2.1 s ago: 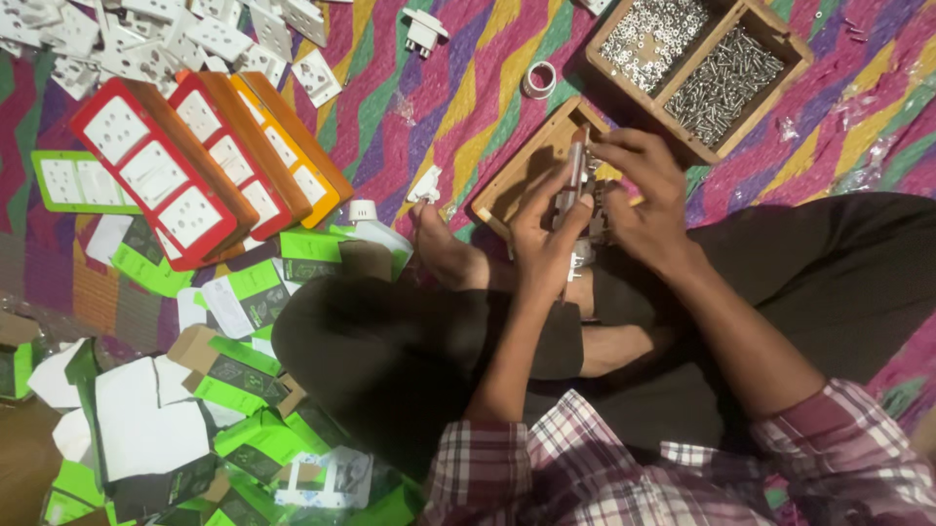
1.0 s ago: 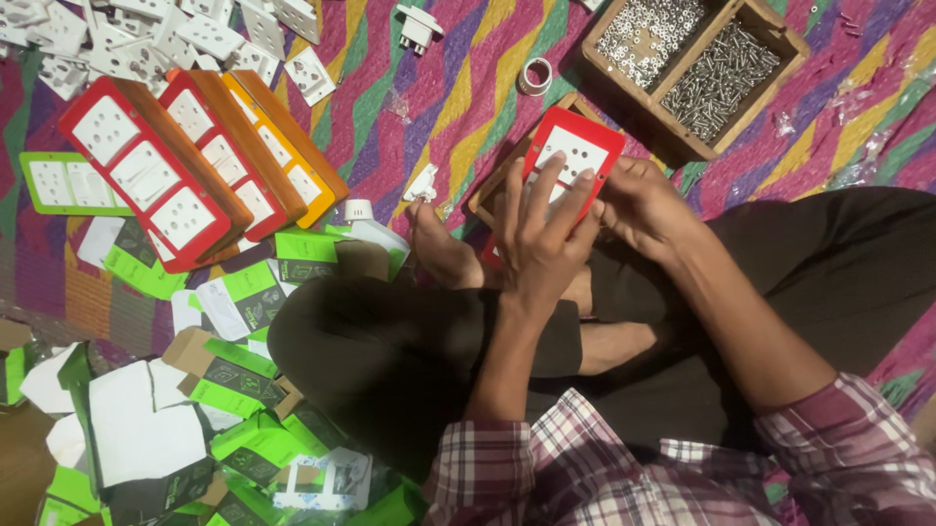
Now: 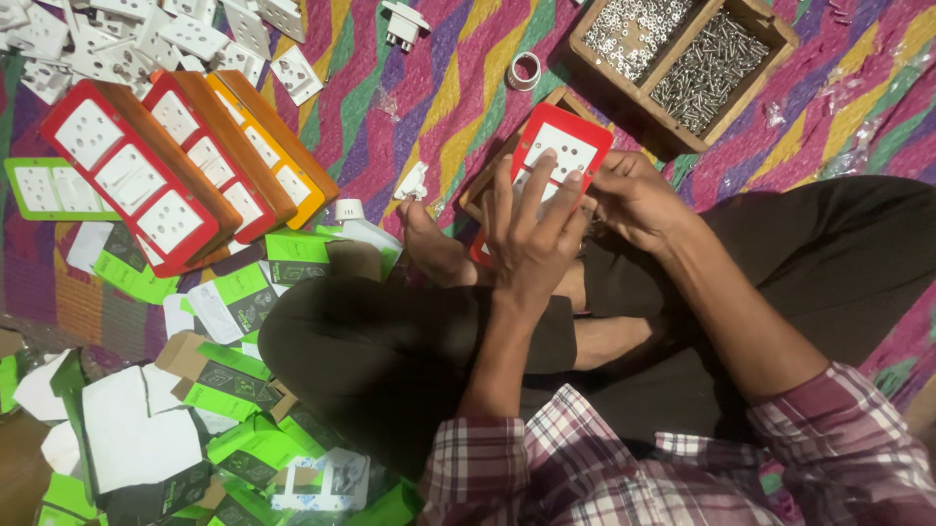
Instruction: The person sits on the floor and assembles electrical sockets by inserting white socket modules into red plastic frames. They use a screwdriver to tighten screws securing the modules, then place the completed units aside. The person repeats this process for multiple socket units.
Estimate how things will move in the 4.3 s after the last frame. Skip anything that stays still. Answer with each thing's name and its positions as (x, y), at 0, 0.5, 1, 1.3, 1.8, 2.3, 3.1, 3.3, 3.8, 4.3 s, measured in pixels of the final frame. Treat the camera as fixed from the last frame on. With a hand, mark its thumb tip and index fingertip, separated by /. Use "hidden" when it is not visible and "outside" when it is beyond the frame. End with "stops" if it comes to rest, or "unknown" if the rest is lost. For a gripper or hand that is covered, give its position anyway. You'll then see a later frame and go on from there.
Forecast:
red faceplate with white sockets and switches: (538, 187) (540, 189) (542, 188) (549, 187) (537, 188) (533, 190) (527, 201) (522, 200) (526, 195) (535, 194)
left hand: (581, 200)/(576, 175) (579, 203)/(579, 175) (580, 200)/(583, 173) (587, 202)/(589, 179) (570, 198)/(568, 174) (567, 202)/(566, 173) (558, 208)/(556, 200) (552, 208)/(556, 175) (563, 199)/(554, 174) (576, 209)/(569, 176)
right hand: (590, 167)/(569, 163) (591, 167)/(572, 161) (590, 168)/(573, 159) (591, 161)/(573, 155) (588, 153)/(575, 170) (599, 139)/(595, 173) (572, 179)/(579, 192) (579, 161)/(575, 174) (570, 157)/(565, 172) (587, 145)/(587, 183)

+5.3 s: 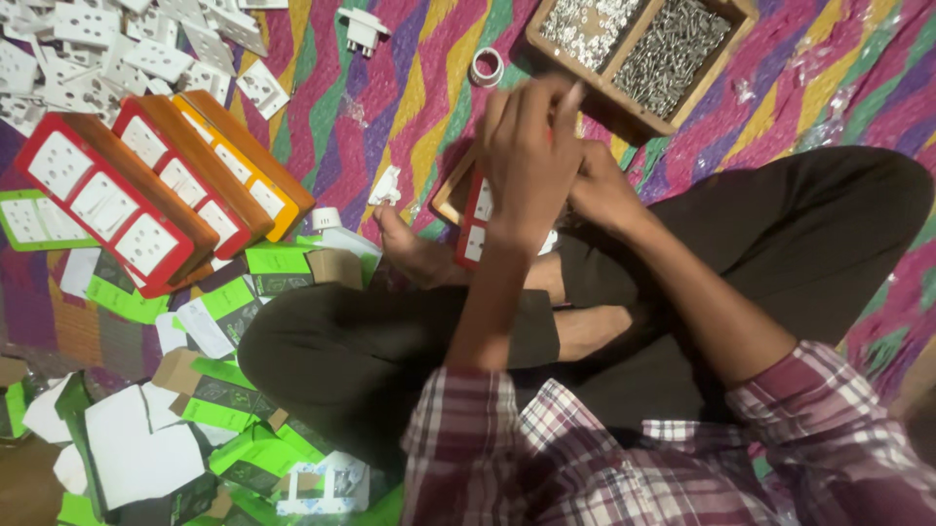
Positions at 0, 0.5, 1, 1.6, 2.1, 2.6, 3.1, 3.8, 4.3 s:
red faceplate with white sockets and switches: (494, 202) (490, 196) (500, 189) (513, 179) (510, 180) (520, 178) (526, 176) (527, 175) (523, 163)
left hand: (577, 93)/(563, 92) (545, 232)/(479, 159) (529, 223)/(501, 160) (538, 207)/(511, 157) (539, 207)/(514, 152) (546, 206)/(527, 149) (549, 211)/(532, 149) (556, 213)/(531, 144) (539, 194)/(511, 128)
right hand: (551, 171)/(545, 172) (526, 164)/(529, 190) (649, 86)/(648, 78) (607, 112)/(606, 113) (583, 148)/(573, 147) (575, 147)/(574, 141) (572, 149)/(570, 147) (590, 143)/(579, 133) (593, 130)/(587, 152)

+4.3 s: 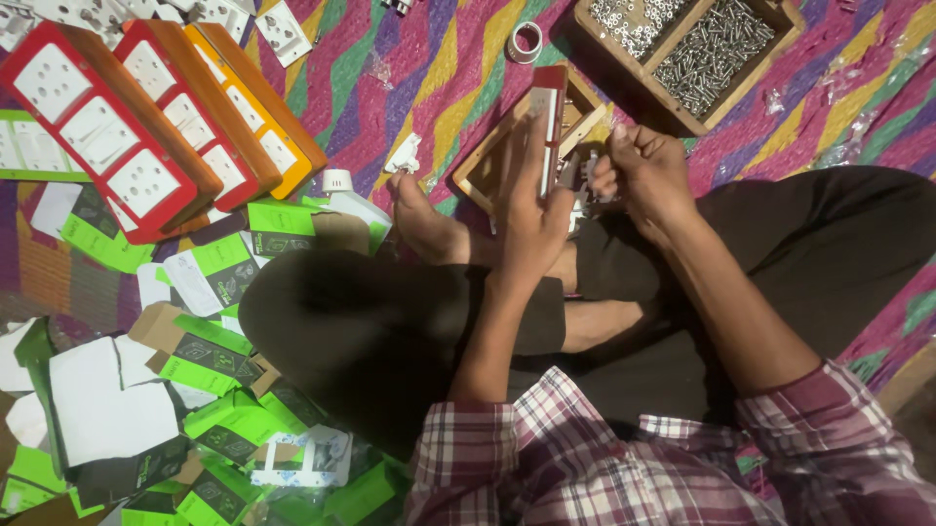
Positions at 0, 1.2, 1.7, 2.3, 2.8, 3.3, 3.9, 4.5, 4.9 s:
red faceplate with white sockets and switches: (544, 149) (584, 176) (584, 174) (585, 172) (592, 175) (593, 178) (589, 189) (528, 129) (521, 146)
left hand: (556, 183)/(539, 111) (584, 198)/(585, 138) (585, 201)/(584, 136) (586, 204)/(586, 136) (589, 208)/(593, 141) (590, 211)/(594, 144) (596, 208)/(587, 148) (537, 178)/(518, 83) (525, 198)/(485, 118)
right hand: (612, 127)/(602, 148) (600, 140)/(603, 126) (608, 141)/(615, 130) (605, 139)/(613, 131) (627, 123)/(628, 115) (628, 125)/(630, 120) (610, 139)/(613, 129) (680, 87)/(666, 91) (632, 105)/(619, 113)

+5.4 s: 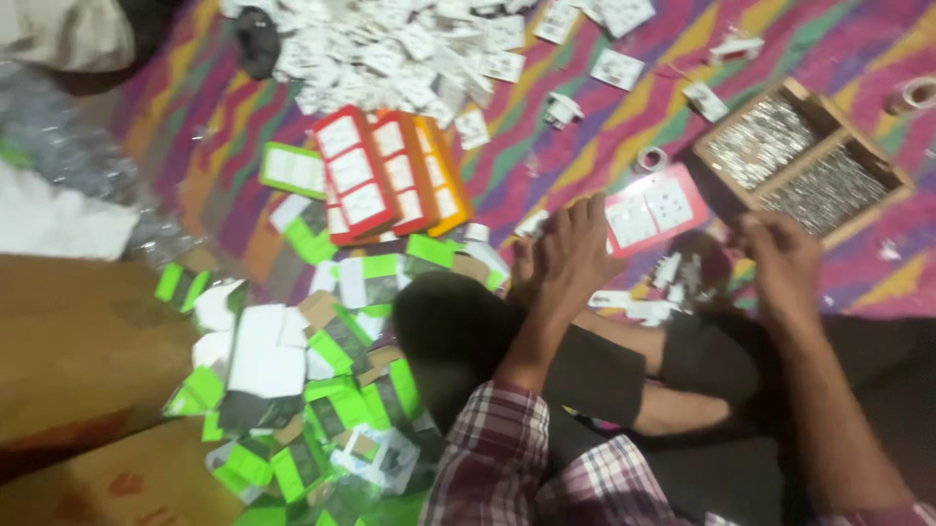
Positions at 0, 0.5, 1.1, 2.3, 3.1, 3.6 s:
red faceplate with white sockets and switches: (632, 221) (475, 148) (504, 150) (500, 162) stops
wooden switchboard base box: (633, 229) (483, 155) (511, 154) (507, 167) stops
left hand: (620, 261)/(601, 197) (515, 166)/(445, 136) (538, 171)/(485, 137) (604, 225)/(587, 209) (624, 233)/(604, 220) (629, 229)/(617, 215)
right hand: (749, 225)/(740, 221) (718, 222)/(714, 221) (709, 228)/(702, 228) (667, 261)/(666, 252) (661, 272)/(659, 261) (685, 254)/(689, 237)

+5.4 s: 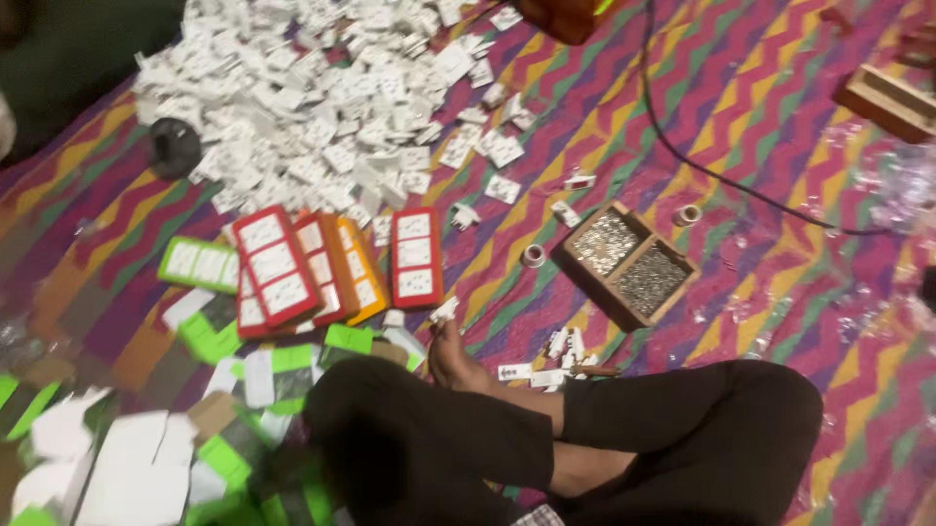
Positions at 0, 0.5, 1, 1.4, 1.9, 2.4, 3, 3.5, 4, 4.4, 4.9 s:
red three-slot frame on wooden box: hidden hidden hidden hidden hidden hidden (558, 297) (514, 317) (519, 305) (536, 300) (536, 305)
right hand: (424, 350)/(406, 340) (431, 347)/(414, 340) (436, 349)/(424, 346) (673, 130)/(663, 131) unknown

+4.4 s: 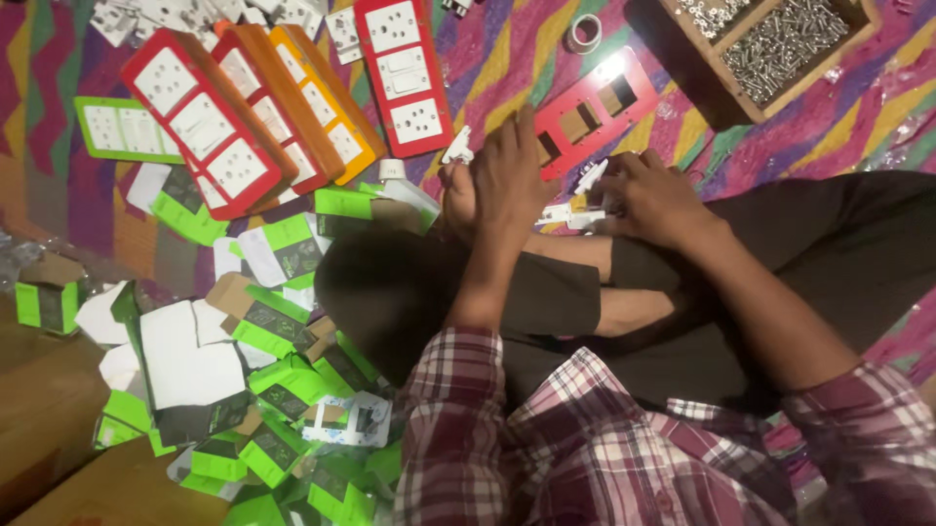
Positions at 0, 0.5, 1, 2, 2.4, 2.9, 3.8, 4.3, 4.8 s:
white socket module: hidden hidden hidden (604, 171) (571, 146) (546, 151) (547, 150) stops
left hand: (555, 177)/(527, 102) (513, 56)/(491, 4) (498, 24)/(472, 13) (587, 204)/(540, 172) (545, 190)/(502, 120) (552, 179)/(526, 128) (547, 175)/(519, 135) (563, 179)/(520, 115) (558, 177)/(526, 121)
right hand: (602, 230)/(600, 191) (627, 167)/(636, 159) (633, 170)/(636, 160) (592, 161)/(586, 147) (580, 146)/(578, 134) (566, 143)/(579, 141) (780, 49)/(775, 41) (746, 32)/(738, 38) (560, 162)/(590, 146)

